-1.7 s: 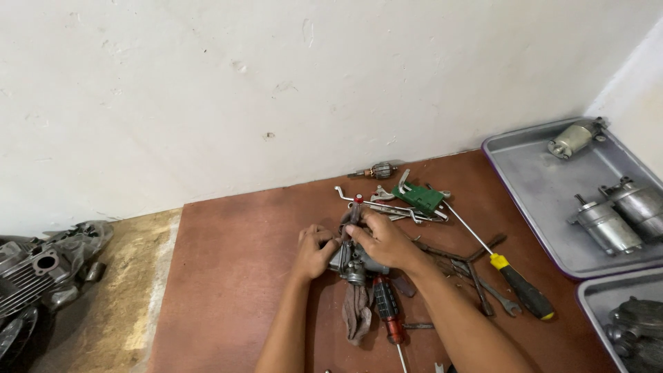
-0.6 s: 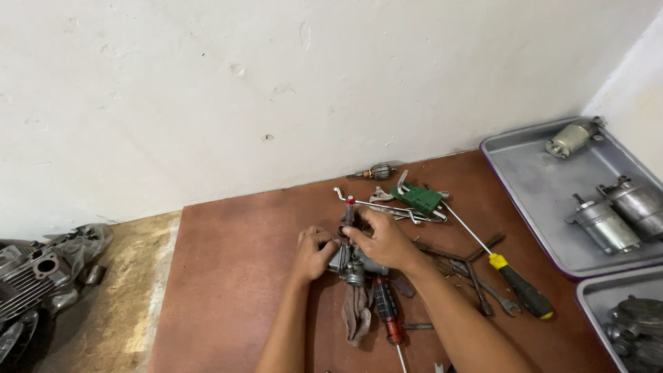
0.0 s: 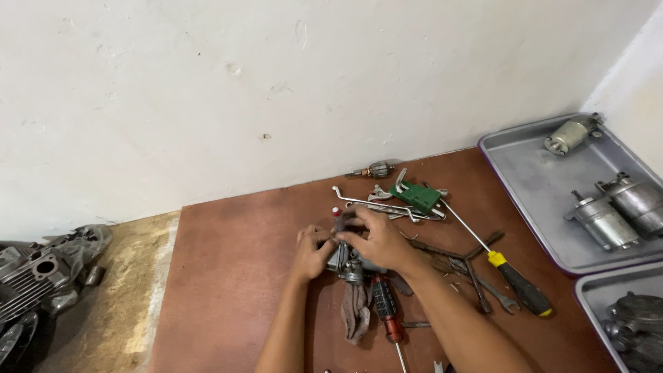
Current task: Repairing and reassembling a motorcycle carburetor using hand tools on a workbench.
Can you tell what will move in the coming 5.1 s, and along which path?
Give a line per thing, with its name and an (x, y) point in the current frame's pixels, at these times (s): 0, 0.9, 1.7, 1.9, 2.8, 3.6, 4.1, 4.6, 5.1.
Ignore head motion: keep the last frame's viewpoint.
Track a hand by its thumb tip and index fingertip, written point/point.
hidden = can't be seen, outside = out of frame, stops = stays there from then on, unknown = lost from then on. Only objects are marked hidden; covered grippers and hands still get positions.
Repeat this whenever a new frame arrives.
small dark-handled screwdriver with red cap: (341, 225) (345, 218) (342, 217) (344, 218) (349, 234) (350, 236) (350, 238) (346, 238) (344, 239)
right hand: (338, 237)/(338, 217) (342, 225)/(343, 230) (346, 227)/(341, 228) (344, 224)/(339, 229) (347, 244)/(371, 248) (348, 246)/(353, 236) (353, 247)/(354, 241) (351, 247)/(352, 237) (352, 246)/(351, 233)

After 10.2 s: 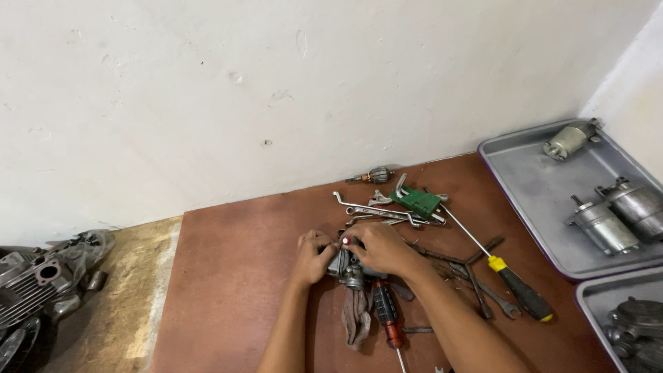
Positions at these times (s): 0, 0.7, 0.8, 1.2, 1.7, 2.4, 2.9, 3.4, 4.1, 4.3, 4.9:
small dark-handled screwdriver with red cap: (350, 242) (350, 241) (350, 242) (351, 244) (350, 243) (351, 243) (355, 242) (362, 237) (361, 239) (361, 242) (363, 244)

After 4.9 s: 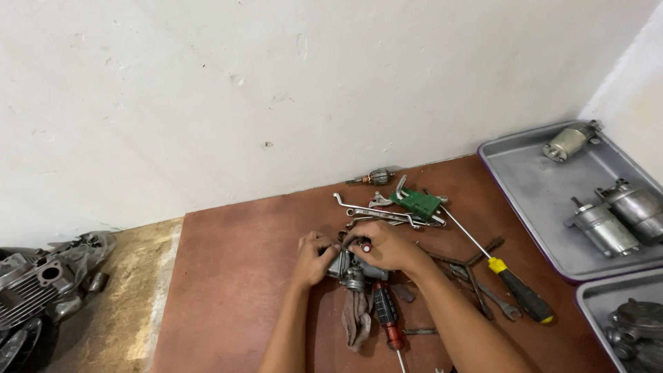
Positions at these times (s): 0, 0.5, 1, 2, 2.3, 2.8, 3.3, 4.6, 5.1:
small dark-handled screwdriver with red cap: (363, 246) (361, 246) (366, 240) (361, 249) (369, 223) (357, 222) (356, 224) (350, 222) (349, 227)
right hand: (350, 250)/(348, 247) (350, 254)/(353, 249) (356, 248)/(352, 242) (361, 247)/(353, 235) (360, 237)/(353, 229) (346, 234)/(355, 226) (344, 237)/(352, 230) (349, 220)/(339, 196) (350, 224)/(342, 206)

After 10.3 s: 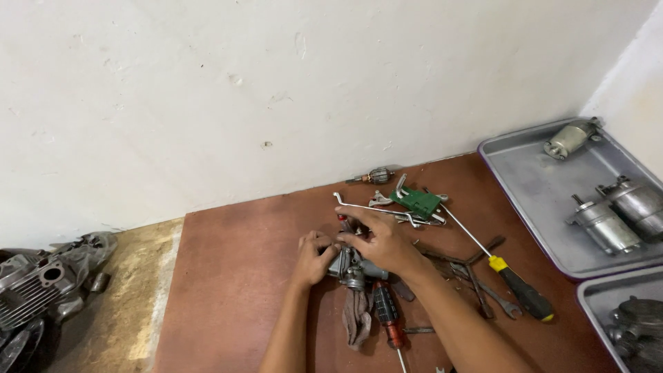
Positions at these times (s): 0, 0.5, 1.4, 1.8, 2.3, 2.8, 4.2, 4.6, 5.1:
right hand: (339, 236)/(336, 210) (347, 226)/(345, 201) (348, 231)/(341, 210) (342, 228)/(338, 207) (342, 227)/(334, 214) (343, 231)/(338, 213) (345, 234)/(336, 208) (339, 237)/(334, 207) (336, 241)/(329, 210)

